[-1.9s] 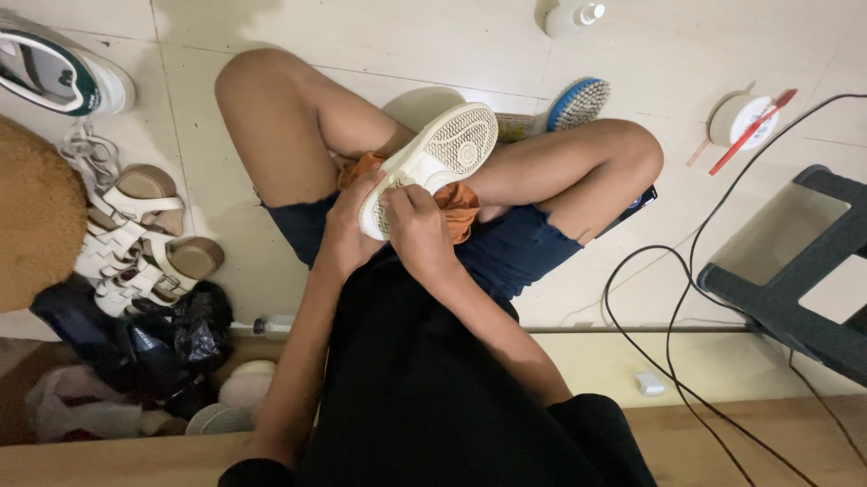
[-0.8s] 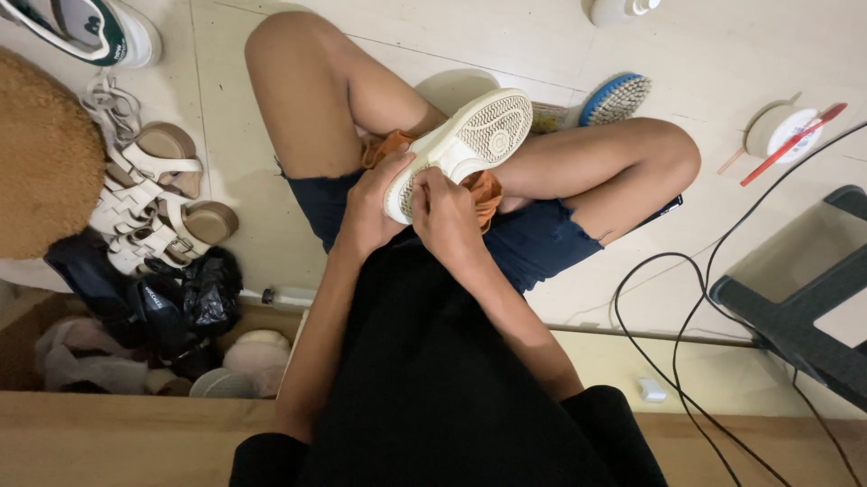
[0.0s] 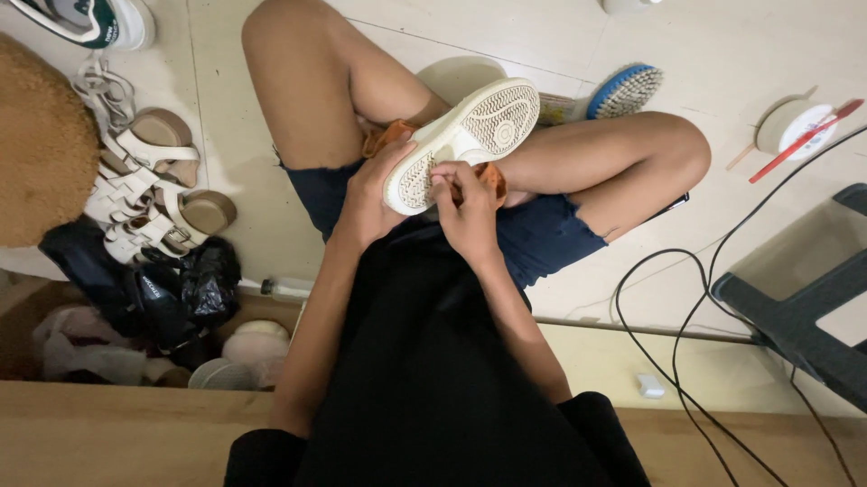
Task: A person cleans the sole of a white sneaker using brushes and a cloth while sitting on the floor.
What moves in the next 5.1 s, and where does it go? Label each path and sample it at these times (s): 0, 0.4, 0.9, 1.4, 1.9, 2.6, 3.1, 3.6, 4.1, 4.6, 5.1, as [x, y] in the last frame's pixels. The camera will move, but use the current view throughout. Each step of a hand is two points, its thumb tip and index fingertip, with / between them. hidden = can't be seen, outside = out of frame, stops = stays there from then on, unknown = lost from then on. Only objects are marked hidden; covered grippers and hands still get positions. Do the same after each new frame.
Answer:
right hand: [436, 177]/[431, 174] [426, 175]/[419, 169] [423, 178]/[433, 170] [420, 176]/[434, 174] [424, 182]/[436, 178] [429, 186]/[448, 179] [424, 187]/[443, 181] [428, 183]/[433, 191] [416, 180]/[421, 200] [413, 180]/[428, 205] [410, 178]/[433, 206]

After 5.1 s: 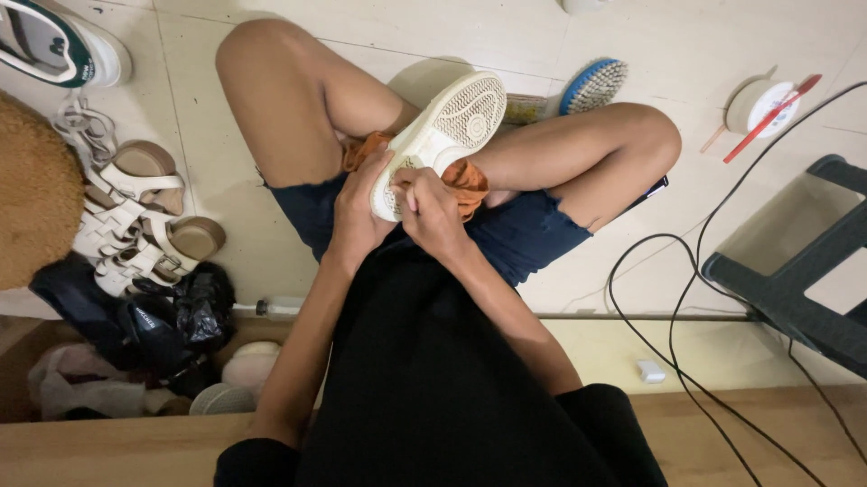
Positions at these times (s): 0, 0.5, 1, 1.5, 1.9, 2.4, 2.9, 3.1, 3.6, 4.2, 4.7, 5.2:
right hand: [391, 186]/[415, 211] [388, 175]/[411, 201] [410, 172]/[436, 189] [403, 180]/[416, 195] [394, 178]/[403, 196] [406, 182]/[403, 185] [412, 182]/[411, 180] [410, 186]/[406, 177] [409, 181]/[395, 181] [403, 180]/[410, 192] [396, 177]/[402, 191] [390, 165]/[404, 189]

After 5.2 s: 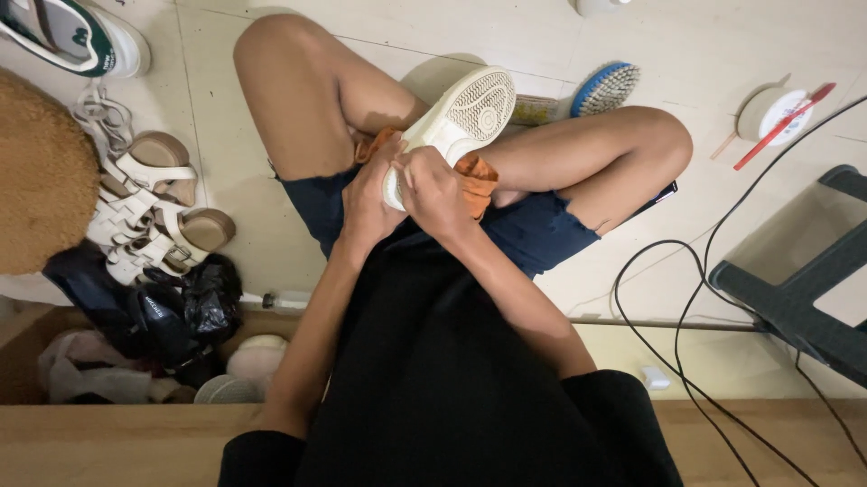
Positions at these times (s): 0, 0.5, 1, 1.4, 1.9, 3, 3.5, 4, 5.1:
right hand: [402, 161]/[415, 185] [413, 167]/[409, 162] [427, 168]/[425, 166] [415, 171]/[416, 171] [414, 176]/[414, 172] [407, 171]/[405, 169] [413, 172]/[415, 173] [406, 167]/[403, 167] [408, 178]/[404, 175]

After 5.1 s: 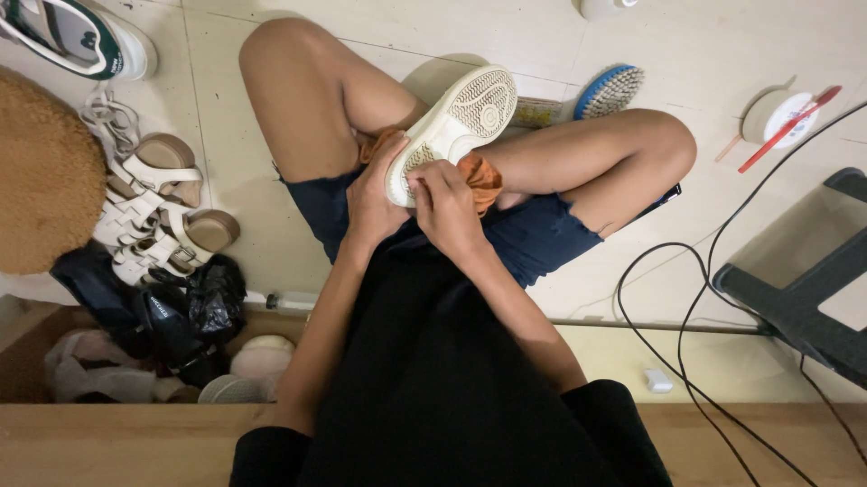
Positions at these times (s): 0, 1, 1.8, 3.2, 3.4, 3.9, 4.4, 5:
white sneaker: [451, 133] [451, 133] [451, 133] [456, 138] [456, 145] [457, 157] [453, 158] [449, 157]
orange cloth: [481, 181] [481, 181] [481, 181] [471, 189] [473, 184] [447, 166] [430, 168] [432, 164]
left hand: [418, 194]/[407, 137] [420, 185]/[406, 138] [421, 184]/[406, 140] [431, 196]/[404, 133] [420, 202]/[407, 137] [408, 214]/[404, 141] stops
right hand: [412, 179]/[408, 176] [412, 180]/[408, 184] [401, 180]/[421, 199] [493, 186]/[491, 180] [462, 161]/[460, 156] [445, 160]/[429, 148] [430, 166]/[416, 156] [427, 165]/[422, 156]

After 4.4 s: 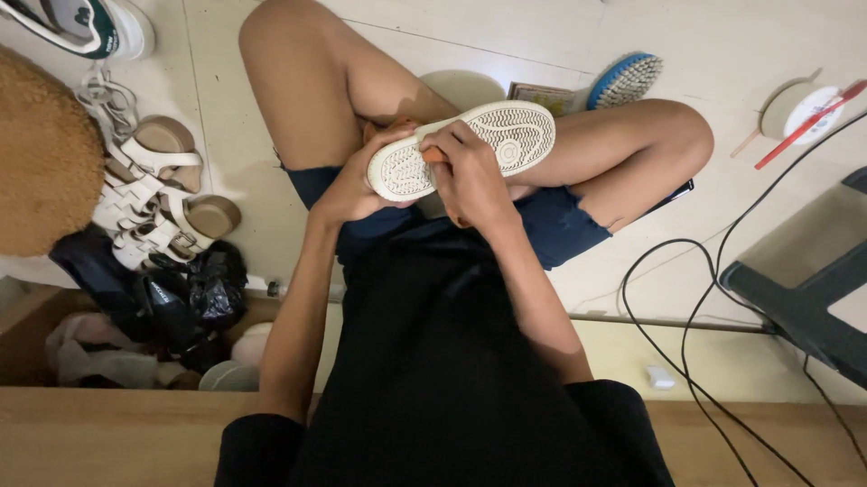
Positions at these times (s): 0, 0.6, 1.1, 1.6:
right hand: [437, 157]/[422, 147] [433, 156]/[428, 146] [430, 147]/[417, 140] [436, 128]/[438, 125]

